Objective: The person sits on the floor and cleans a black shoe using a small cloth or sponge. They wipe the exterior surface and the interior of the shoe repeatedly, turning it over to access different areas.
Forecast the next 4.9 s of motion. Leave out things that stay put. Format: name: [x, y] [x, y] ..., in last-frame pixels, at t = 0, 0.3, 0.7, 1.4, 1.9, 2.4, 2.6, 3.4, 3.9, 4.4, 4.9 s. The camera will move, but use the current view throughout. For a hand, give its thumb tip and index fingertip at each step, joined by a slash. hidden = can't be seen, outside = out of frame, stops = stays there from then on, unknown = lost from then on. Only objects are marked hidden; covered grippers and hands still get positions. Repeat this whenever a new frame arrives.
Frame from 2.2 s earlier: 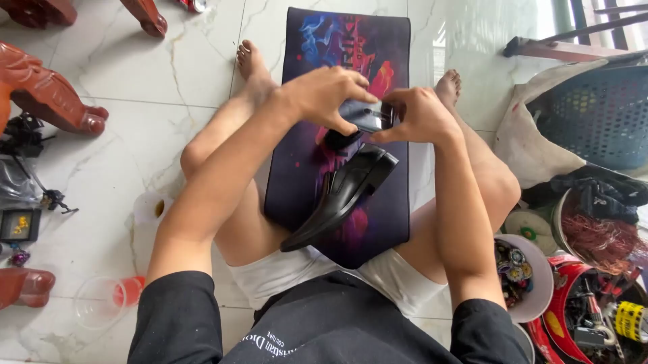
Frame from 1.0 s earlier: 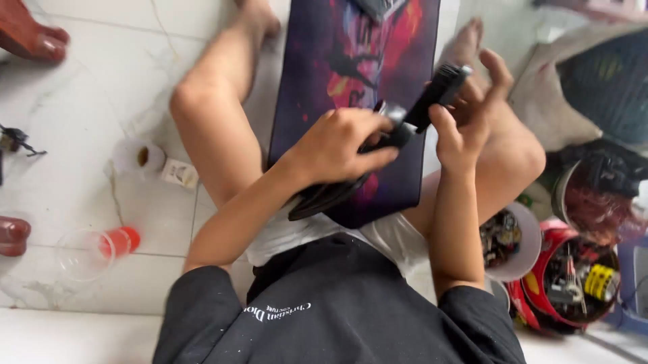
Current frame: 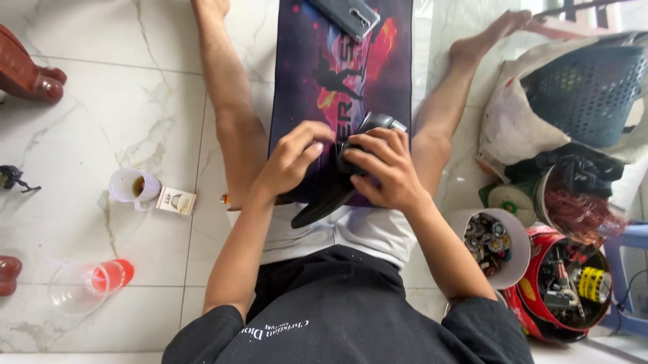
black oval shoe sponge: [354, 159] [344, 170] [372, 143] [339, 179] [353, 156] [328, 188] [343, 164] [367, 132] [382, 114] [388, 105] [402, 113]
left hand: [320, 143]/[336, 137] [344, 127]/[332, 152] [344, 124]/[332, 151] [347, 131]/[331, 154] [347, 125]/[336, 148] [343, 129]/[332, 152] [342, 130]/[330, 151] [341, 130]/[332, 153] [343, 130]/[333, 152] [346, 130]/[338, 150] [346, 127]/[342, 145]
right hand: [349, 175]/[341, 153] [330, 186]/[321, 161] [352, 165]/[345, 139] [328, 204]/[315, 167] [346, 160]/[341, 132] [321, 214]/[311, 175] [330, 174]/[327, 150] [359, 139]/[354, 112] [397, 105]/[375, 89] [412, 94]/[387, 75] [421, 92]/[395, 82]

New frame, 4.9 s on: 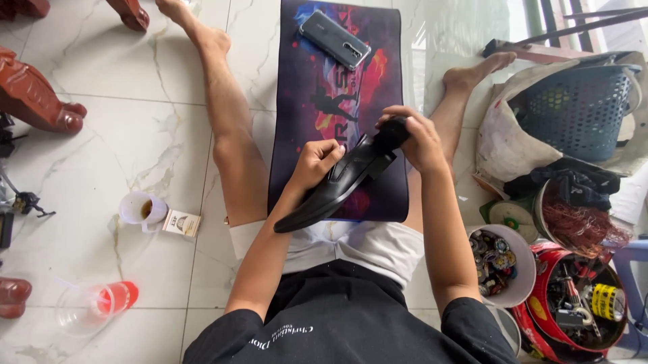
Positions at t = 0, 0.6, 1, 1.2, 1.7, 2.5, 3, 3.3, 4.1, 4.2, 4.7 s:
black leather shoe: [338, 185] [344, 189] [347, 182] [348, 185] [340, 182] [334, 202] [338, 198] [341, 197] [343, 190] [334, 192] [350, 190]
black oval shoe sponge: [391, 134] [374, 130] [341, 116] [341, 116] [341, 116] [354, 103] [380, 185] [376, 181] [399, 152] [374, 174] [410, 149]
left hand: [342, 148]/[338, 164] [344, 153]/[339, 168] [345, 153]/[341, 165] [350, 155]/[345, 169] [345, 151]/[341, 164] [344, 163]/[332, 183] [365, 148]/[351, 167] [365, 148]/[356, 168] [359, 142]/[349, 162] [361, 144]/[351, 164] [364, 148]/[350, 169]
right hand: [406, 117]/[383, 110] [366, 112]/[364, 107] unknown

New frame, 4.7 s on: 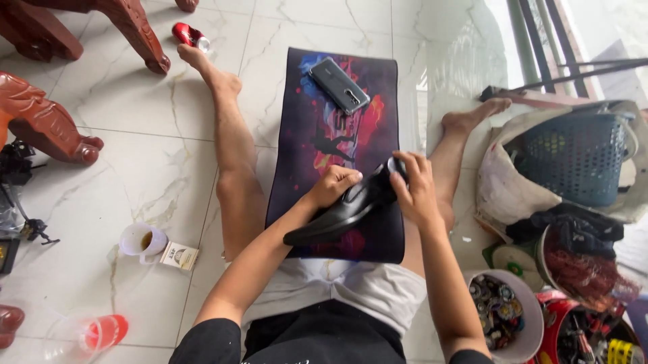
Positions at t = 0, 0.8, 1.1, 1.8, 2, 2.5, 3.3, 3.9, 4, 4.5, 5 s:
black leather shoe: [346, 209] [339, 209] [336, 215] [340, 211] [336, 214] [339, 217] [357, 193] [347, 206] [359, 185] [356, 193] [354, 191]
black oval shoe sponge: [397, 172] [385, 177] [361, 197] [369, 196] [351, 207] [358, 196] [325, 226] [339, 201] [323, 220] [314, 232] [321, 225]
right hand: [388, 179]/[389, 156] [366, 184]/[375, 161] [347, 204]/[356, 178] [356, 200]/[362, 177] [343, 209]/[350, 186] [333, 209]/[345, 181] [310, 232]/[315, 207] [320, 218]/[321, 194] [308, 231]/[309, 205] [301, 248]/[301, 217] [310, 240]/[308, 210]

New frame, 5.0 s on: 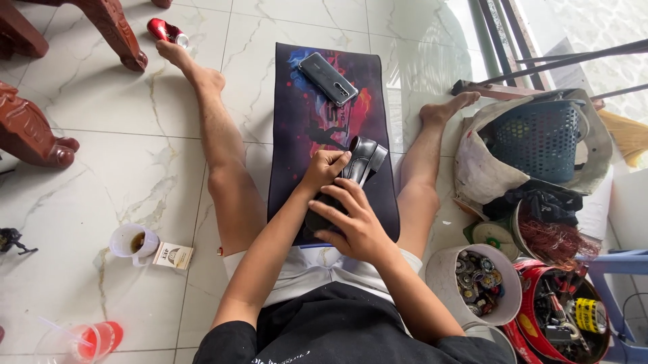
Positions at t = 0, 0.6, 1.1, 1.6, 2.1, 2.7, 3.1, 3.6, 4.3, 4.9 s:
black leather shoe: [346, 180] [336, 194] [339, 195] [339, 196] [339, 195] [339, 193] [338, 196] [339, 195] [346, 191] [343, 190]
black oval shoe sponge: [324, 213] [346, 186] [361, 174] [361, 175] [367, 164] [370, 154] [369, 159] [365, 155] [375, 142] [374, 142]
right hand: [314, 229]/[311, 199] [340, 196]/[336, 169] [356, 183]/[352, 159] [351, 182]/[355, 159] [355, 172]/[354, 150] [356, 157]/[359, 139] [354, 169]/[356, 144] [354, 155]/[359, 134] [378, 131]/[370, 128] [385, 130]/[368, 122]

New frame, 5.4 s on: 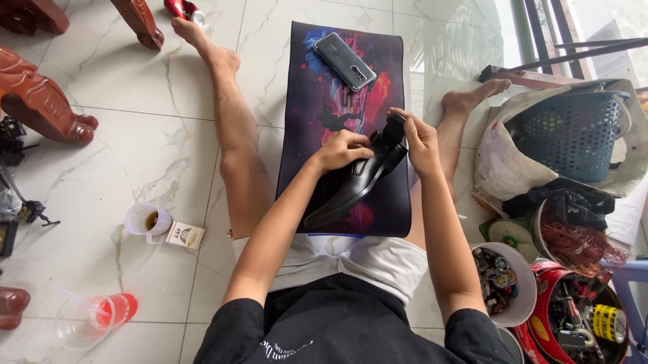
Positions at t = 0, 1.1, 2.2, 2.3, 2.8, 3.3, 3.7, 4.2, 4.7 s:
black leather shoe: [357, 182] [362, 192] [361, 190] [360, 191] [370, 188] [370, 183] [369, 183] [369, 178] [358, 187]
black oval shoe sponge: [394, 130] [388, 160] [385, 174] [378, 182] [413, 166] [373, 196] [356, 206] [330, 212] [366, 190]
left hand: [371, 150]/[363, 158] [333, 182]/[320, 208] [332, 175]/[317, 201] stops
right hand: [407, 117]/[391, 110] [367, 173]/[374, 148] [377, 181]/[377, 161] [371, 187]/[370, 166] [400, 172]/[406, 153] [364, 200]/[372, 177] [346, 210]/[354, 186] [317, 224]/[315, 199] [349, 200]/[356, 172]

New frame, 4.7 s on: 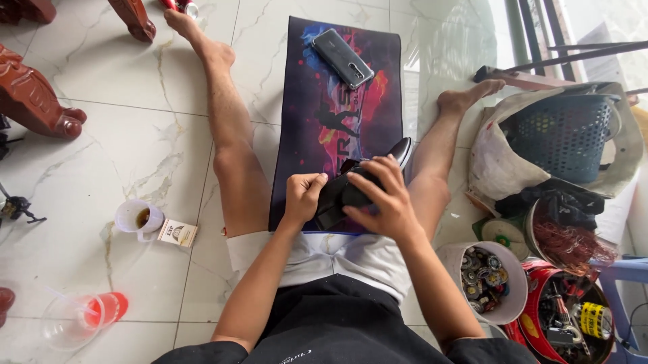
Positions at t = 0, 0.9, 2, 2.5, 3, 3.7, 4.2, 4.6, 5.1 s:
black leather shoe: [352, 184] [356, 184] [366, 188] [367, 186] [364, 179] stops
black oval shoe sponge: [360, 188] [389, 155] [401, 184] [395, 194] [414, 197] [382, 196] [386, 192] [394, 195] [384, 226]
left hand: [323, 174]/[309, 198] [322, 172]/[306, 196] [352, 183]/[335, 185] [367, 185]/[353, 180] [367, 181]/[359, 170] [374, 176]/[357, 175] [369, 173]/[357, 176] stops
right hand: [344, 199]/[350, 170] [378, 157]/[378, 136] [384, 182]/[398, 159] [380, 199]/[392, 169] [390, 206]/[405, 180] [368, 203]/[375, 179] [368, 202]/[379, 177] [375, 204]/[390, 177] [371, 235]/[376, 209]

